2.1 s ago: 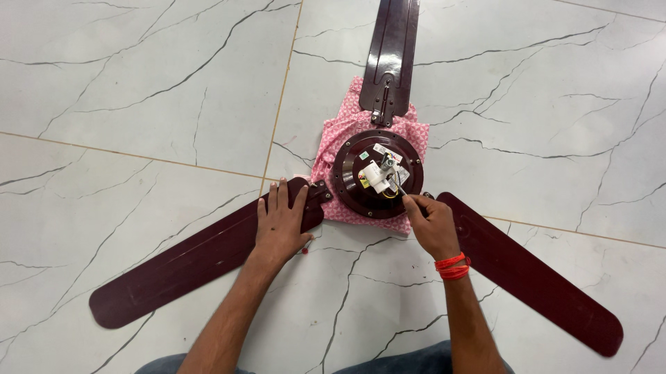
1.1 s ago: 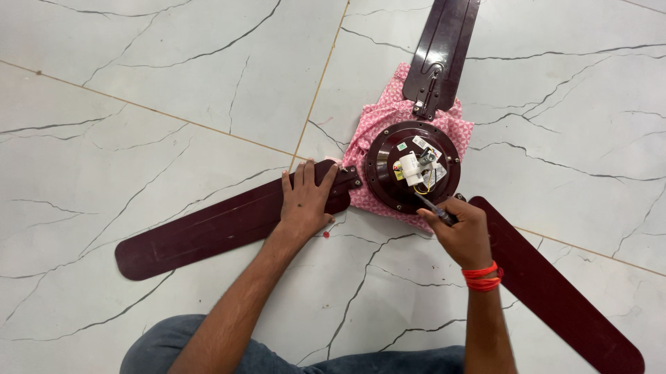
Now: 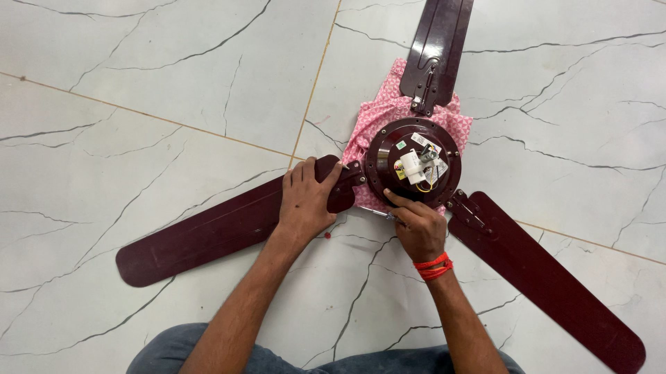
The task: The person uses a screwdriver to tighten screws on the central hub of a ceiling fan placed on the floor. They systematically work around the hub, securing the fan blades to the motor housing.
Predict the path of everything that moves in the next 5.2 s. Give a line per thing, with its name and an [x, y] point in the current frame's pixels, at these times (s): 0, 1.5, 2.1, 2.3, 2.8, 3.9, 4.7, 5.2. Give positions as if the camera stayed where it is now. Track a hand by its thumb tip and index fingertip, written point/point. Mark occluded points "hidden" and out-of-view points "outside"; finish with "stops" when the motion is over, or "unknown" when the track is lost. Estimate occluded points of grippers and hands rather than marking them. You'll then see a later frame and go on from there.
left hand: [330, 213]/[339, 163] [329, 220]/[352, 167] [332, 218]/[360, 173] [334, 220]/[362, 173] [335, 217]/[363, 172] [335, 220]/[364, 175] [333, 217]/[362, 176] [357, 205]/[358, 177]
right hand: [399, 211]/[393, 213] [391, 216]/[391, 213] [387, 219]/[388, 213] [385, 220]/[386, 213] [384, 221]/[383, 215] stops

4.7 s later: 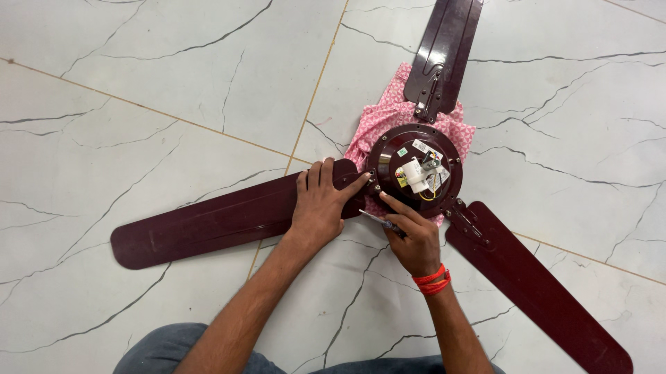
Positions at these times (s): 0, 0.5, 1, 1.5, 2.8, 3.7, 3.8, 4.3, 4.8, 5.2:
screwdriver with clear handle and red cap: [384, 221] [388, 222] [392, 223] [393, 222] [396, 223] [387, 219] [389, 219] [392, 215] [398, 206] [401, 199]
left hand: [335, 214]/[366, 173] [361, 202]/[363, 174] [364, 190]/[362, 177] [362, 187]/[362, 181] [354, 186]/[354, 181] [360, 174]/[367, 172] [361, 176]/[368, 172] [371, 188]/[375, 169] [331, 232]/[329, 170] [331, 238]/[333, 165]
right hand: [385, 225]/[386, 219] [387, 223]/[388, 217] [392, 222]/[392, 217] [390, 221]/[390, 215] [392, 223]/[393, 218] [385, 220]/[385, 214] [386, 218]/[388, 214] [390, 215]/[391, 210] [394, 210]/[401, 201] [403, 206]/[416, 191]

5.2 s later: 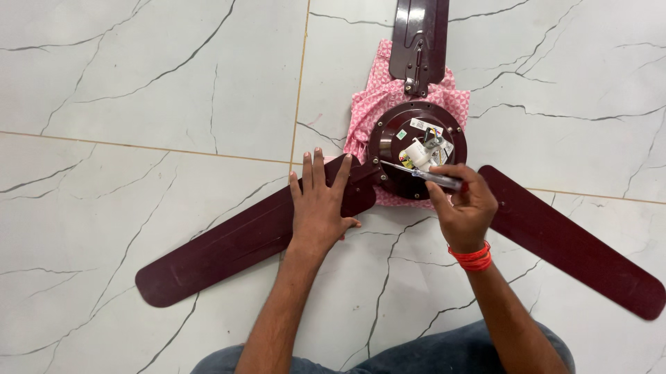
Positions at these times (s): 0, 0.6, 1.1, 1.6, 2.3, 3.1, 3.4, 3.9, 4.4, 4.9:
screwdriver with clear handle and red cap: [427, 176] [437, 169] [426, 179] [418, 179] [418, 177] [403, 176] [400, 174] [400, 176] [407, 178] [413, 177]
left hand: [359, 227]/[347, 155] [355, 227]/[351, 158] [352, 224]/[354, 158] [351, 224]/[353, 158] [358, 226]/[353, 159] [388, 194]/[423, 178] [378, 189]/[417, 173] [387, 193]/[418, 174] [373, 189]/[413, 172] [379, 189]/[411, 170]
right hand: [430, 182]/[441, 165] [439, 175]/[463, 149] [421, 181]/[431, 170] [420, 183]/[429, 156] [419, 179]/[430, 155] [413, 176]/[410, 162] [412, 180]/[408, 163] [412, 177]/[410, 179] [404, 184]/[415, 189] [409, 179]/[417, 183]

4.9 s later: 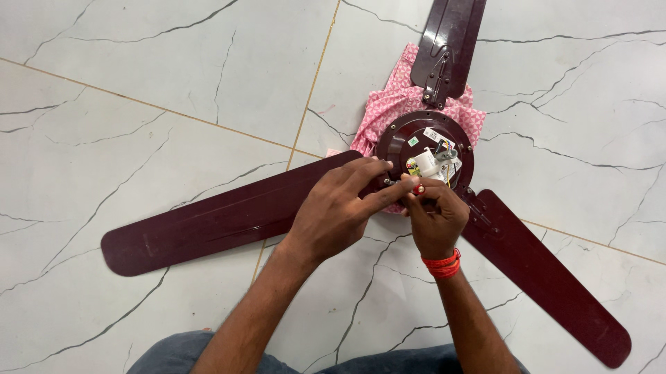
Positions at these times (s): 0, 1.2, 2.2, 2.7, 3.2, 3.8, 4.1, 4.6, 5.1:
screwdriver with clear handle and red cap: [413, 188] [376, 169] [383, 171] [386, 170] [386, 169] [386, 169] [385, 170] [395, 166] [400, 152]
left hand: [379, 193]/[416, 180] [369, 174]/[373, 162] [372, 180]/[381, 166] [372, 183]/[385, 169] [370, 181]/[387, 169] [366, 182]/[385, 169] [367, 183]/[386, 169] [393, 180]/[398, 157] [397, 165]/[408, 147]
right hand: [407, 189]/[414, 194] [396, 210]/[420, 206] stops

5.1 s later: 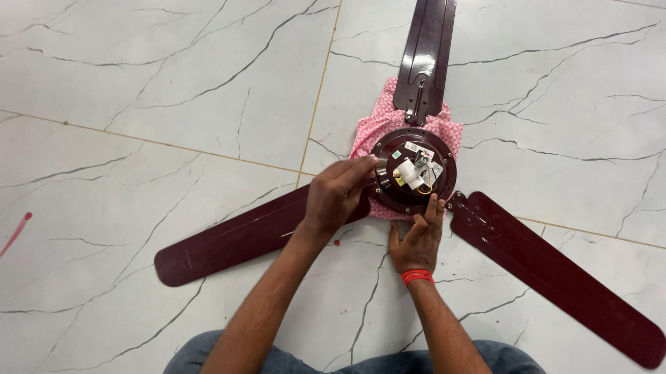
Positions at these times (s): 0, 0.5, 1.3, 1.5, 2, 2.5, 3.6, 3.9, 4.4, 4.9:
screwdriver with clear handle and red cap: [373, 163] [376, 168] [365, 165] [362, 166] [368, 171] [365, 171] [380, 202] hidden hidden hidden
left hand: [373, 175]/[377, 158] [369, 175]/[377, 160] [368, 172]/[366, 158] [359, 170]/[366, 160] [362, 180]/[370, 166] [359, 176]/[363, 163] [358, 184]/[366, 168] [367, 199]/[363, 192] [357, 231]/[357, 226] [372, 215]/[369, 212]

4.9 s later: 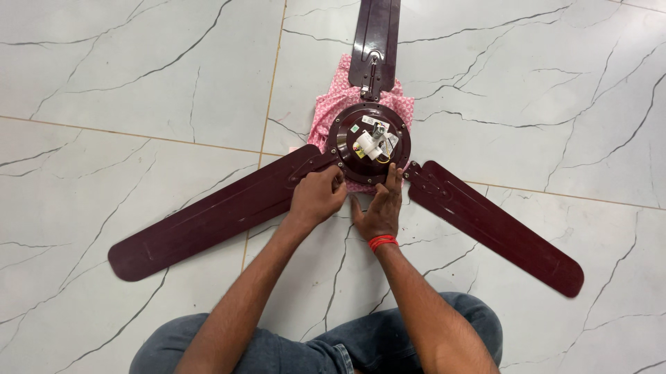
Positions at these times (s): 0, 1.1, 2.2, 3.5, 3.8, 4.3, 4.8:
screwdriver with clear handle and red cap: hidden [370, 189] [475, 173] [423, 176] [428, 178] [414, 180] [415, 177]
left hand: [342, 186]/[339, 184] [355, 207]/[362, 180] [362, 205]/[359, 173] [364, 206]/[362, 174] unknown
right hand: [352, 195]/[375, 185] [367, 188]/[371, 182] [444, 165]/[448, 184] [412, 175]/[429, 183] [414, 172]/[433, 182] [400, 174]/[421, 186] [400, 172]/[420, 183]

